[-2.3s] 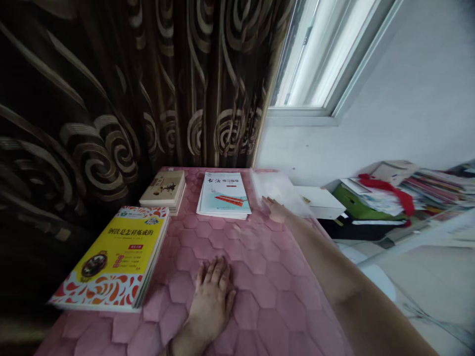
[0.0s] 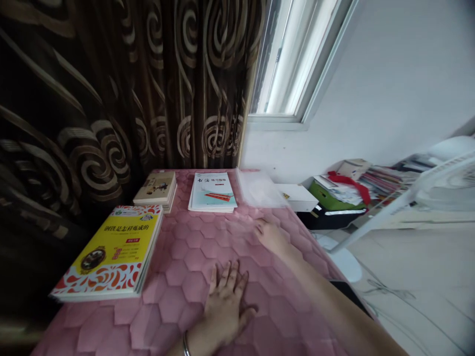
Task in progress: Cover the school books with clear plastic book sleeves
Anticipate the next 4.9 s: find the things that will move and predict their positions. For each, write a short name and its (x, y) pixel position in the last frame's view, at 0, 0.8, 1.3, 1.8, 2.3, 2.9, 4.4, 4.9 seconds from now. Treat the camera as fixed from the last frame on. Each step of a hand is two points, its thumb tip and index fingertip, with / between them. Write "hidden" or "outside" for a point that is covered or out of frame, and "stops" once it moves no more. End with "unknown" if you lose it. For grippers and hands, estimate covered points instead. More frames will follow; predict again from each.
white and teal calligraphy book: (212, 190) (216, 192) (218, 194) (277, 271) (269, 272) (261, 267) (260, 261) (259, 261)
left hand: (253, 311)/(248, 272) (250, 311)/(248, 274) (254, 312)/(248, 274) (244, 305)/(245, 271) (247, 307)/(235, 275) (237, 300)/(230, 268) (235, 291)/(230, 263) (234, 290)/(229, 262)

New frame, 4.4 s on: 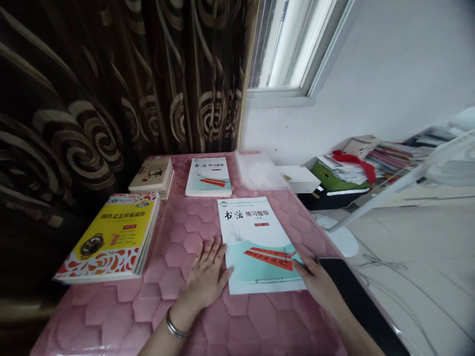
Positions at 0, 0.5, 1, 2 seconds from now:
right hand: (294, 260)/(287, 250) (292, 259)/(290, 249) (290, 258)/(289, 249) (261, 264)/(259, 243)

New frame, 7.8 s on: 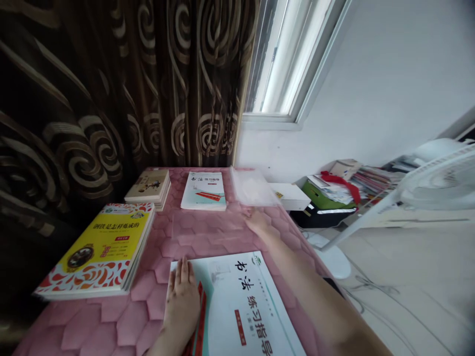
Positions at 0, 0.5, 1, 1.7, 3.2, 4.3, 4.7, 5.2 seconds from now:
white and teal calligraphy book: (229, 309) (228, 302) (227, 301) (223, 305) (224, 303) (222, 301) (225, 302) (227, 303)
left hand: (187, 285)/(191, 264) (185, 283)/(191, 263) (184, 277)/(191, 258) (189, 279)/(194, 262) (182, 330)/(187, 333) (176, 256)/(174, 266) (178, 264)/(172, 268) (170, 264)/(172, 269)
right hand: (241, 212)/(243, 211) (243, 200)/(244, 200) (245, 198)/(246, 200) outside/(219, 320) (236, 334)/(231, 341) (258, 258)/(263, 244) (276, 260)/(277, 261) (278, 266)/(279, 263)

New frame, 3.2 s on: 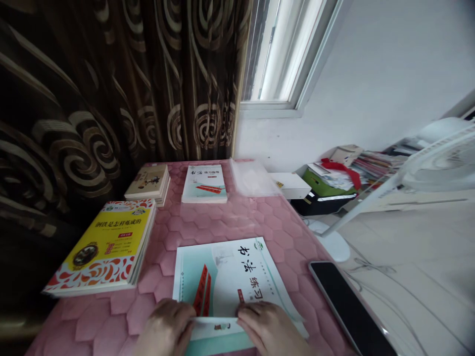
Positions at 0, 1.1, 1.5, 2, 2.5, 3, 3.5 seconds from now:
left hand: (189, 319)/(194, 322) (179, 250)/(177, 260) (181, 258)/(176, 262) (174, 258)/(176, 263) (170, 262)/(176, 268) (171, 265)/(174, 269) (176, 262)/(177, 270)
right hand: (241, 320)/(237, 326) (260, 248)/(265, 234) (278, 249)/(279, 250) (281, 254)/(281, 252) (280, 257)/(280, 255) (279, 257)/(280, 255) (298, 256)/(288, 255)

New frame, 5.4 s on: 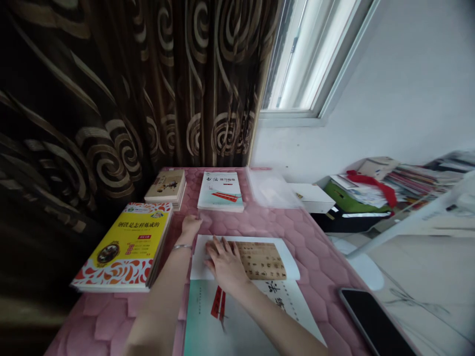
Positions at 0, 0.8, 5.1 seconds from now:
clear plastic book sleeve: (236, 225) (234, 219) (240, 217)
left hand: (202, 209)/(199, 207) (200, 233)/(198, 230) (203, 233)/(192, 215)
right hand: (207, 261)/(206, 246) (205, 263)/(202, 247) (288, 234)/(288, 233)

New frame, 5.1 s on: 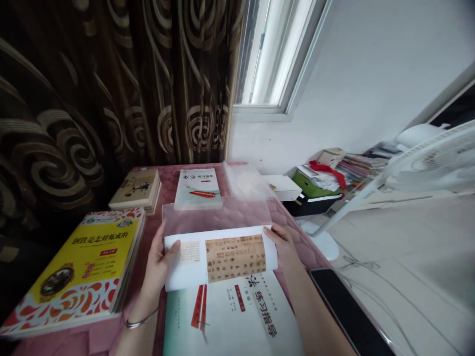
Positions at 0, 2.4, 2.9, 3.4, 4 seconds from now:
white and teal calligraphy book: (225, 292) (223, 279) stops
clear plastic book sleeve: (217, 217) (217, 205) (217, 207) stops
left hand: (177, 240)/(166, 221) (177, 240)/(173, 236) (180, 241)/(175, 234) (179, 242)/(176, 236) (185, 248)/(179, 233)
right hand: (263, 228)/(263, 227) (263, 231)/(263, 238) (263, 233)/(262, 233) stops

